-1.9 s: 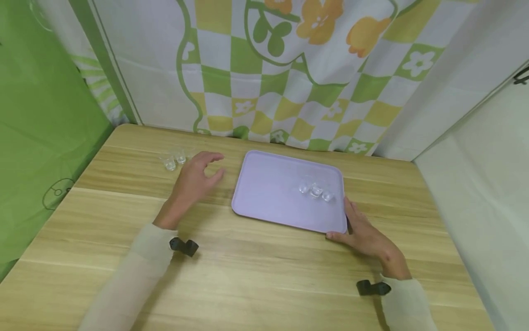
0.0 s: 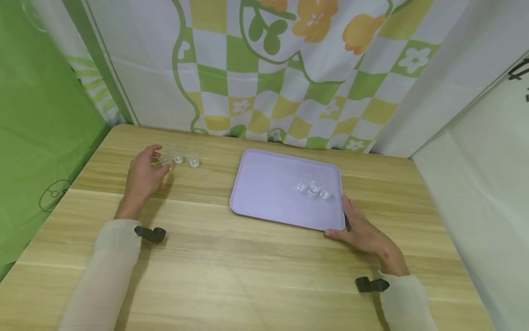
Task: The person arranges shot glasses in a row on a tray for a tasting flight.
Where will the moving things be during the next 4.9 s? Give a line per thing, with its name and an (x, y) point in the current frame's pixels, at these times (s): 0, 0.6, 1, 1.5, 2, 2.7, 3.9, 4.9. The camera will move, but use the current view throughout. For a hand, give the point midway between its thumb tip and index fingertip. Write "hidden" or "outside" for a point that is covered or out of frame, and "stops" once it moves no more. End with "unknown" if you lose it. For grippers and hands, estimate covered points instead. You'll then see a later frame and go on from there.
clear shot glass: (166, 162) (166, 162) (166, 163) (165, 164) (168, 163) (180, 162) (230, 166) (266, 174)
left hand: (171, 156) (169, 157) (169, 160) (169, 160) (174, 160) (186, 160) (238, 164) (274, 172)

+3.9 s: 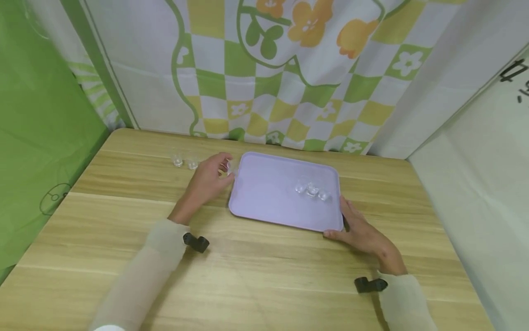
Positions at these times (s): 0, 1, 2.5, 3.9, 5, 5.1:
clear shot glass: (228, 167) (264, 175) (284, 179) (286, 179) stops
left hand: (237, 166) (273, 174) (291, 175) (295, 177) (282, 172) (279, 172)

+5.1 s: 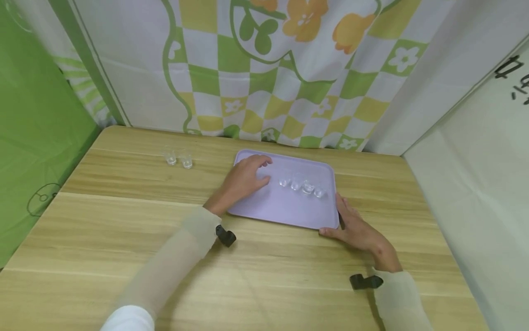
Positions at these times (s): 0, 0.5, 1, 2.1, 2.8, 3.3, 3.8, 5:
left hand: (274, 170) (251, 167) (226, 162) (180, 153) (174, 149) (173, 151) stops

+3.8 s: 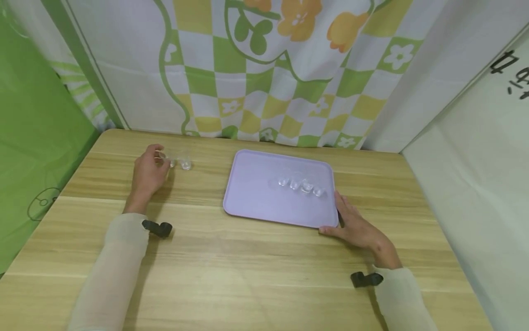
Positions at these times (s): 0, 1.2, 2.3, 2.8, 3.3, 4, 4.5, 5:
clear shot glass: (169, 160) (168, 162) (184, 158) (193, 160) (210, 166) (233, 169) (247, 171) (258, 173)
left hand: (171, 154) (170, 156) (189, 155) (201, 158) (219, 163) (242, 167) (256, 170) (266, 170)

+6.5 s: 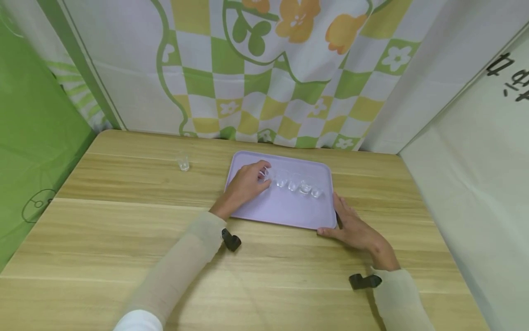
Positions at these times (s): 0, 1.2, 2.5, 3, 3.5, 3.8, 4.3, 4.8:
left hand: (274, 174) (273, 173) (225, 163) (202, 157) (194, 154) (191, 153) stops

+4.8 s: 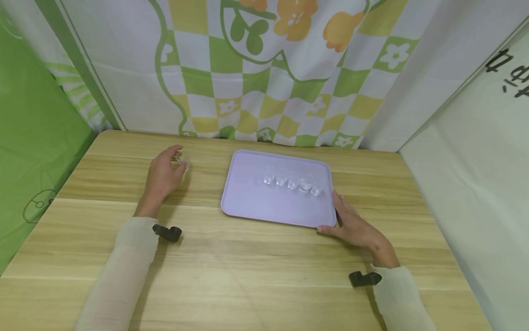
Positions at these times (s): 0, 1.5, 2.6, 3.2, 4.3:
clear shot glass: (184, 162) (223, 166) (246, 169) (252, 171) (253, 175)
left hand: (188, 155) (233, 163) (255, 163) (260, 166) (261, 168)

